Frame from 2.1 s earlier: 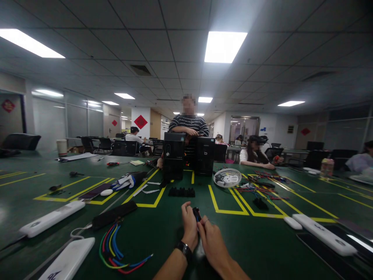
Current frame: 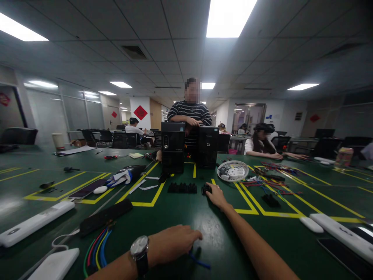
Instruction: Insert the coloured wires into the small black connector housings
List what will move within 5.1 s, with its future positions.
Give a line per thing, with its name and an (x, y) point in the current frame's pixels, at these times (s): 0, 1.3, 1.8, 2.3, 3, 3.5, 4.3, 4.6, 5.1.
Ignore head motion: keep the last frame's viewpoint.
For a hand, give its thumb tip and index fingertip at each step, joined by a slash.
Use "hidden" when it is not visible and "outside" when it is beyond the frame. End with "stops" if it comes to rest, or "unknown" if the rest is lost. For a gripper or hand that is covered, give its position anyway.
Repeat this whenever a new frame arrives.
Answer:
smartphone: (347, 258) (347, 258) (347, 258) (350, 265) (222, 220) (261, 217) (276, 230) (276, 230) (275, 228)
left hand: (190, 245)/(203, 244) (119, 238)/(117, 249) unknown
right hand: (208, 192)/(206, 183) (203, 191)/(201, 180) (226, 203)/(221, 193) (353, 275)/(349, 257) (225, 230)/(224, 211) (266, 229)/(265, 209) (301, 237)/(296, 242) (300, 239)/(295, 243) (285, 236)/(282, 222)

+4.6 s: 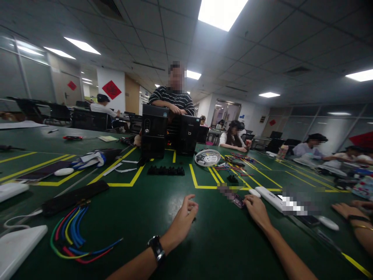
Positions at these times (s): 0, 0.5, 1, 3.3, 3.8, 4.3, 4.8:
bunch of coloured wires: (67, 233) (67, 233) (67, 233) (77, 235) (189, 209) (236, 198) (239, 201)
smartphone: (233, 198) (232, 196) (232, 197) hidden (267, 215) stops
left hand: (196, 204)/(195, 197) (196, 206)/(196, 197) (200, 211)/(201, 201) (67, 237)/(89, 235) (187, 228)/(193, 229) (241, 212)/(244, 212) (206, 212)/(210, 206)
right hand: (246, 200)/(243, 204) (237, 199)/(237, 191) (244, 198)/(240, 195) unknown

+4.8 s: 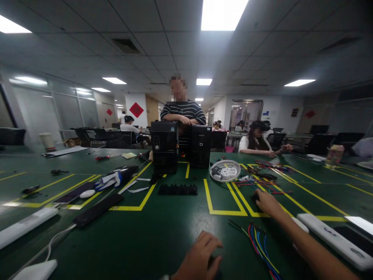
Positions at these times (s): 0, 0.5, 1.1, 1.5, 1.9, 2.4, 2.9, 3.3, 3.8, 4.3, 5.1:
small black connector housing: (256, 197) (187, 227) (186, 236) (177, 235) (175, 223) (178, 222) (182, 221) (185, 221) (184, 227) (185, 227) (187, 231)
yellow-green wire: (259, 243) (259, 243) (250, 221) (244, 207) (238, 193) (209, 246) (212, 243) (211, 242) (210, 248) (210, 248) (216, 252)
left hand: (220, 262)/(226, 252) (178, 207)/(183, 207) (184, 218)/(187, 213) (171, 214)/(179, 212) (170, 208)/(178, 212) (175, 211)/(183, 211) (179, 210)/(184, 209) (181, 209)/(187, 209) (182, 215)/(185, 214) (182, 213)/(186, 213) (185, 220)/(191, 218)
right hand: (258, 201)/(255, 197) (182, 237)/(178, 223) (260, 236)/(254, 227) (238, 219)/(238, 216) (236, 196)/(232, 191) (187, 226)/(187, 229) (190, 224)/(192, 230) (191, 223)/(192, 229) (190, 230)/(189, 236) (190, 230)/(191, 232) (187, 232)/(195, 237)

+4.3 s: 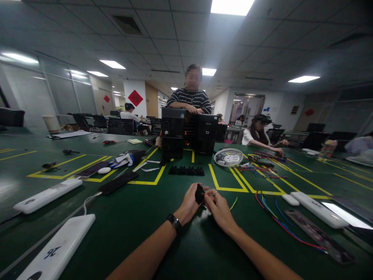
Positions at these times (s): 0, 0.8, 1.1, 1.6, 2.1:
yellow-green wire: (223, 207) (229, 210) (232, 210) (230, 211) (222, 211)
left hand: (198, 184)/(200, 184) (202, 187)/(206, 187) (204, 186)/(209, 188) (201, 182)/(204, 188) (195, 185)/(198, 189)
right hand: (206, 195)/(206, 198) (204, 196)/(209, 202) (205, 196)/(211, 202) (205, 195)/(208, 203) (203, 198)/(205, 210)

